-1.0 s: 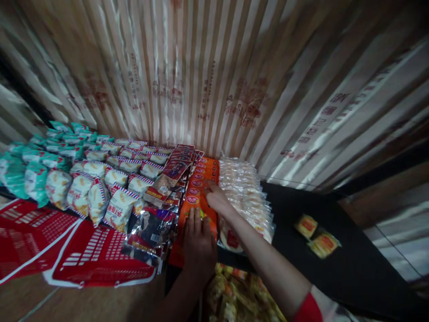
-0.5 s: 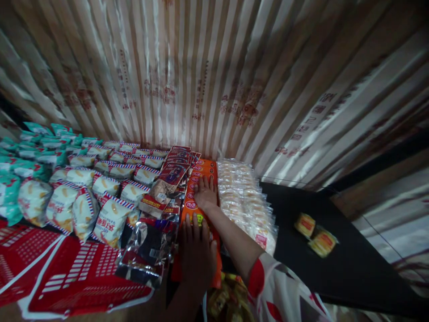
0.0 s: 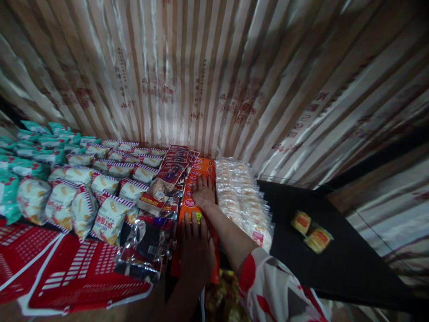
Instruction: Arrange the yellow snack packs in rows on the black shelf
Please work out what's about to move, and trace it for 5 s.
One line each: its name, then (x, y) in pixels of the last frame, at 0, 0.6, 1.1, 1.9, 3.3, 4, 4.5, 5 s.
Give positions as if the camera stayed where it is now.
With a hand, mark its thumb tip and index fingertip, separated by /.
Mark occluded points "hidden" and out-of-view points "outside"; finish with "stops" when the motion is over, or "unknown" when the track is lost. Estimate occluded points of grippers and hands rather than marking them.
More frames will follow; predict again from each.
left hand: (208, 237)/(204, 218) (214, 238)/(208, 223) (214, 237)/(208, 223) (213, 238)/(206, 218) outside outside outside outside
right hand: (194, 183)/(199, 176) (190, 180)/(192, 171) (189, 175)/(192, 168) (200, 170)/(198, 163) outside unknown

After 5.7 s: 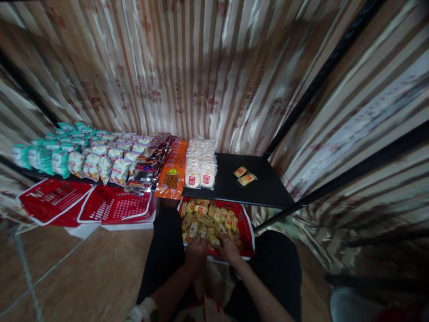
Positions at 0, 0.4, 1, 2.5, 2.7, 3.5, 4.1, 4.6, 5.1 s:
yellow snack pack: (240, 172) (240, 172) (240, 172) (240, 172) (240, 172) (240, 172) (238, 168) (229, 152) (222, 147)
yellow snack pack: hidden (218, 224) (228, 225) hidden (221, 145) (220, 148) (220, 148) (220, 148) hidden
left hand: (204, 246)/(207, 246) (213, 226)/(209, 211) (222, 228)/(218, 221) unknown
right hand: (218, 246)/(214, 237) (218, 228)/(217, 224) (239, 217)/(236, 226) unknown

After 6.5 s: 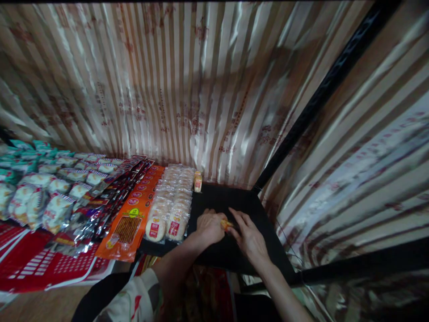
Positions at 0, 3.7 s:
yellow snack pack: (226, 224) (193, 196)
right hand: (230, 228)/(229, 215) outside/(198, 302)

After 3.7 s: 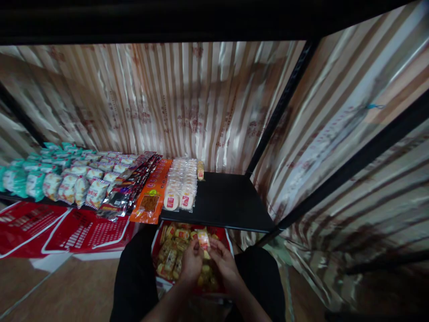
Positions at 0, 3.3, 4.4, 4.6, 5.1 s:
yellow snack pack: (204, 241) (201, 176) (201, 176) (201, 176) hidden
yellow snack pack: hidden (202, 242) (211, 205) (210, 187) (202, 179)
right hand: (209, 247)/(208, 240) (206, 237)/(204, 242) (214, 206)/(211, 204) (212, 191)/(211, 190) (205, 182)/(205, 180)

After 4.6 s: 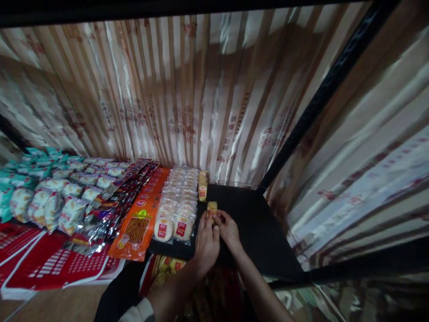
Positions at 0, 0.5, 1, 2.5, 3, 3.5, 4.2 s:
yellow snack pack: (212, 210) (202, 196) (201, 191) (200, 200) stops
yellow snack pack: hidden hidden hidden hidden hidden (193, 287) (209, 232)
left hand: (214, 227)/(210, 213) (209, 210)/(205, 203) (207, 207)/(201, 198) (172, 269)/(170, 258) (172, 277)/(176, 267) (188, 289)/(187, 292) (204, 250)/(206, 239)
right hand: (215, 215)/(214, 213) (206, 201)/(206, 197) unknown

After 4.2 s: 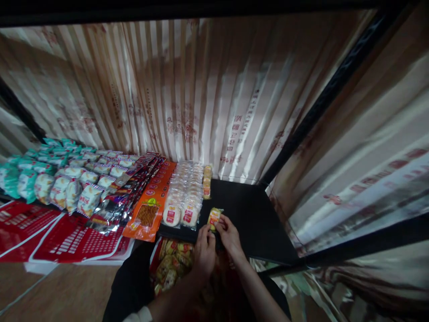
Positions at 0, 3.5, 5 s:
yellow snack pack: (214, 219) (206, 198) hidden
yellow snack pack: hidden (202, 254) (205, 205)
left hand: (209, 234)/(211, 226) (195, 264)/(198, 252) (203, 237)/(208, 221)
right hand: (216, 222)/(216, 216) (202, 264)/(201, 257) (211, 213)/(214, 209)

